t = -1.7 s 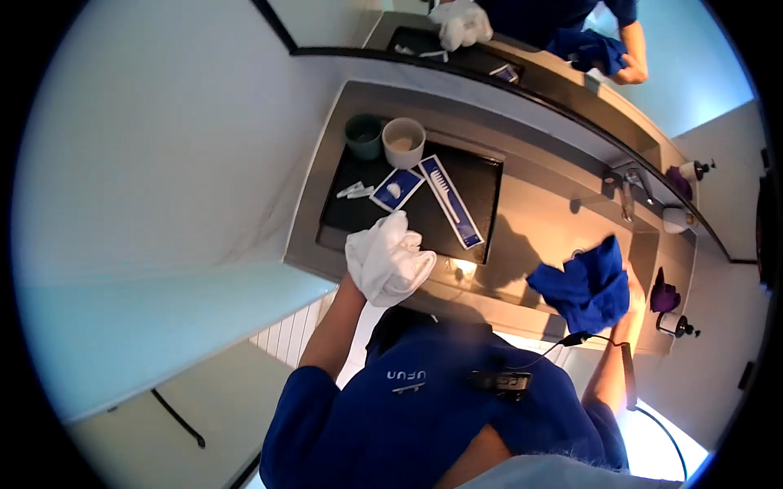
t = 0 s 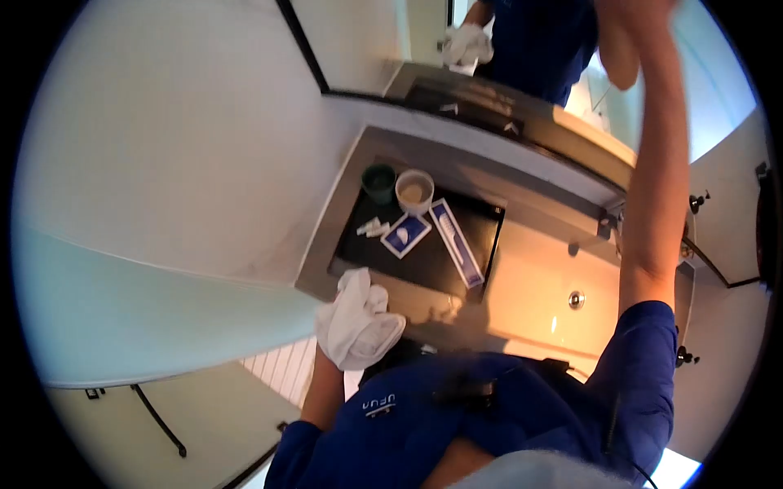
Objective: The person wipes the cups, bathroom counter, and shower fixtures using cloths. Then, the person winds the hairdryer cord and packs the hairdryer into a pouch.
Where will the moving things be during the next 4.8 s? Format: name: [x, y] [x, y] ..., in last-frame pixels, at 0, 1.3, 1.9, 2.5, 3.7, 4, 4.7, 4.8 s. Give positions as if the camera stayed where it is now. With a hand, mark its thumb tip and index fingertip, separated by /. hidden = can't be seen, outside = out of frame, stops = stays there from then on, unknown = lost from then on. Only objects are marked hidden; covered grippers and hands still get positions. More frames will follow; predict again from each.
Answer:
white cloth: [358, 322] [334, 240] stops
purple cloth: [661, 327] [661, 327] [661, 327] [674, 329] [703, 310] [700, 283] [731, 337] [720, 339]
dark pump bottle with white label: [683, 357] [683, 357] [683, 357] [683, 357] [647, 304] [638, 324] [684, 357] [683, 357]
left hand: [373, 300]/[360, 300] [407, 267]/[409, 254] [416, 266]/[414, 253] [595, 356]/[598, 340] [647, 321]/[656, 283] [639, 340]/[649, 305] [678, 371]/[697, 341] [674, 349]/[691, 319]
right hand: [568, 7]/outside [449, 279]/[454, 260] [472, 293]/[473, 280] [649, 337]/[656, 324] [698, 313]/[701, 312] [685, 298]/[688, 293] [718, 349]/[729, 335] [721, 337]/[730, 323]

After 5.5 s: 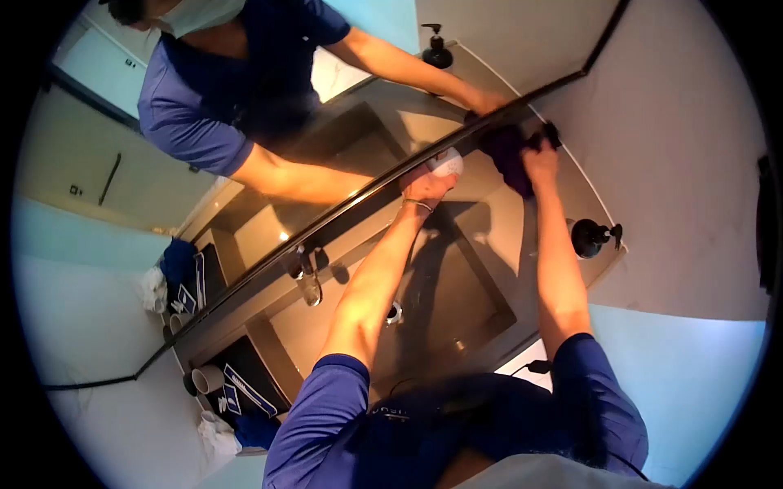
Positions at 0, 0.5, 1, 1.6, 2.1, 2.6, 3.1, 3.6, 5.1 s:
purple cloth: [510, 150] [316, 252] [478, 266] [425, 385] [298, 327] [244, 347] [350, 337] [272, 378] [287, 367]
white soap dispenser with gold pump: [444, 164] [387, 365] [404, 209] [423, 169] stops
left hand: [458, 179]/[433, 161] [401, 383]/[365, 352] [411, 227]/[394, 201] [449, 219]/[413, 188] [294, 341]/[308, 318] [287, 276]/[270, 262] [329, 343]/[338, 330] [302, 403]/[291, 382] [342, 391]/[338, 381]
right hand: [525, 150]/[536, 136] [329, 240]/[334, 220] [496, 287]/[495, 261] [518, 353]/[485, 321] [365, 192]/[360, 179] [293, 307]/[285, 288] [460, 234]/[448, 225] [283, 280]/[280, 282] [306, 331]/[298, 329]

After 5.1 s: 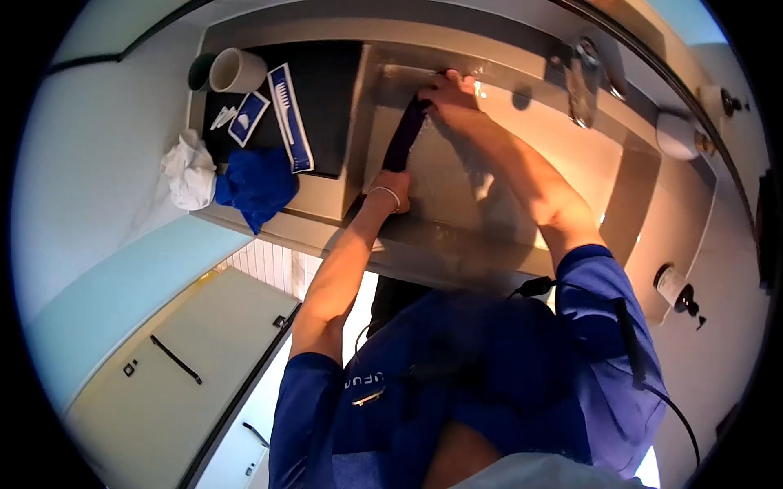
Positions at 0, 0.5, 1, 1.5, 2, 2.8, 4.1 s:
purple cloth: [405, 134] [525, 159] [521, 115] [530, 152] [554, 159] [538, 163] [535, 148]
left hand: [405, 203]/[404, 187] [524, 211]/[523, 197] [460, 149]/[467, 117] [480, 219]/[473, 174] [497, 184]/[512, 153] [482, 238]/[466, 184] [451, 168]/[455, 118]
right hand: [435, 109]/[425, 99] [545, 154]/[550, 144] [613, 159]/[612, 145] [554, 227]/[570, 204] [581, 211]/[574, 191] [553, 241]/[578, 207] [568, 238]/[580, 211]

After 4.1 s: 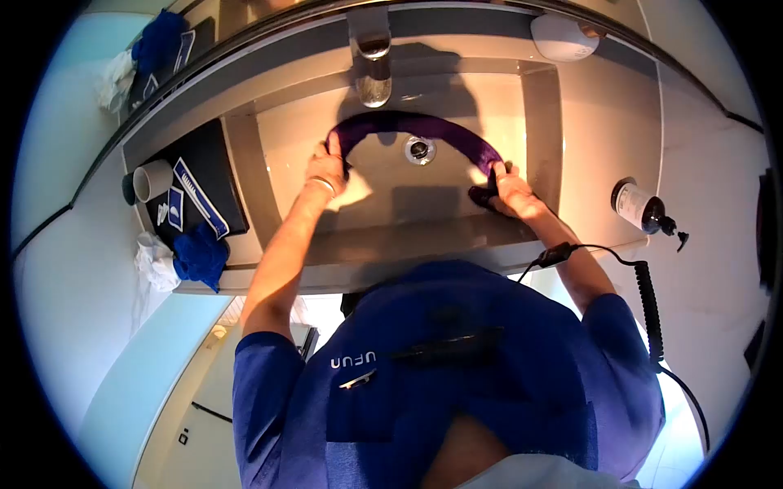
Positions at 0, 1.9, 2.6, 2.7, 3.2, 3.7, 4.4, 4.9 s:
purple cloth: [414, 123] [442, 184] [428, 159] [426, 160] [407, 198] [436, 174] [419, 168] [417, 162]
left hand: [343, 177]/[328, 132] [397, 177]/[435, 164] [428, 184]/[408, 155] [424, 185]/[405, 153] [374, 177]/[412, 176] [432, 173]/[422, 148] [421, 175]/[399, 157] [452, 202]/[450, 184]
right hand: [489, 196]/[492, 163] [426, 152]/[405, 154] [415, 142]/[414, 141] [414, 141]/[409, 137] [410, 199]/[421, 185] [429, 146]/[415, 149] [428, 130]/[421, 145] [392, 157]/[405, 162]

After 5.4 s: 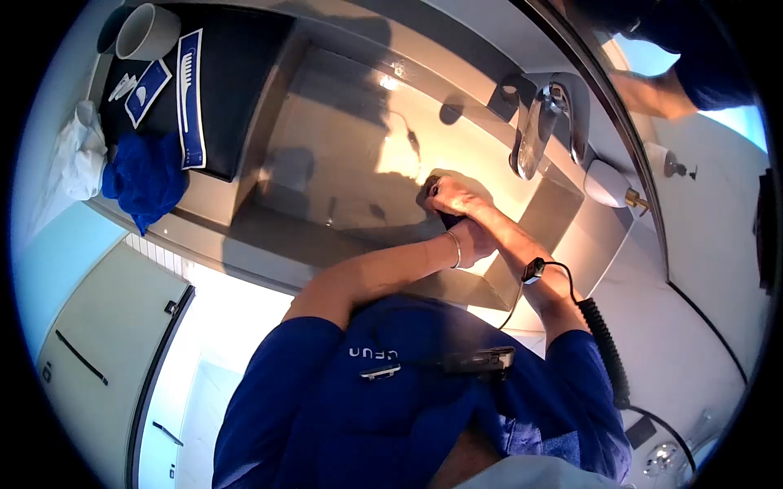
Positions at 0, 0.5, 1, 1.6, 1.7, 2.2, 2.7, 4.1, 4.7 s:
purple cloth: [449, 218] [451, 219] [464, 283] [451, 282] [454, 280] [505, 246] [345, 143] [436, 171] [481, 175]
left hand: [480, 248]/[487, 240] [474, 255]/[486, 246] [462, 287]/[495, 277] [452, 264]/[482, 245] [459, 267]/[479, 245] [524, 330]/[523, 291] [301, 251]/[293, 245] [417, 227]/[416, 217] [409, 178]/[435, 162]
right hand: [431, 206]/[439, 206] [430, 193]/[435, 192] [462, 206]/[450, 210] [474, 289]/[478, 241] [466, 293]/[471, 247] [574, 195]/[569, 189] [423, 84]/[426, 78] [462, 172]/[475, 154] [523, 192]/[524, 176]

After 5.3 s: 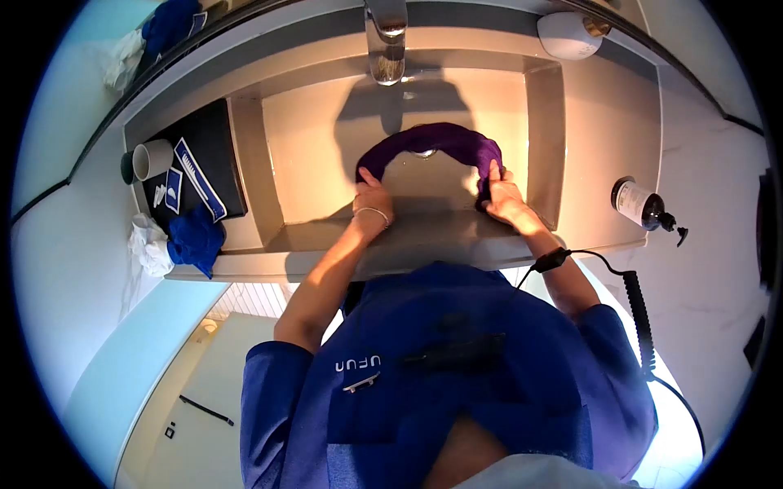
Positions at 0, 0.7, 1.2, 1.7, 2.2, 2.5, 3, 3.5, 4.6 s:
purple cloth: [432, 137] [396, 106] [392, 128] [425, 142] [448, 159] [517, 175] [401, 216] [514, 191] [435, 163]
left hand: [383, 202]/[359, 169] [308, 146]/[318, 120] [342, 206]/[321, 190] [437, 204]/[419, 186] [441, 204]/[431, 171] [489, 215]/[495, 194] [333, 235]/[340, 228] [477, 206]/[490, 188] [394, 157]/[431, 156]
right hand: [485, 203]/[496, 158] [475, 118]/[469, 88] [471, 137]/[469, 119] [441, 190]/[446, 182] [461, 130]/[454, 116] [546, 159]/[536, 151] [442, 235]/[426, 215] [538, 223]/[524, 199] [482, 116]/[431, 108]

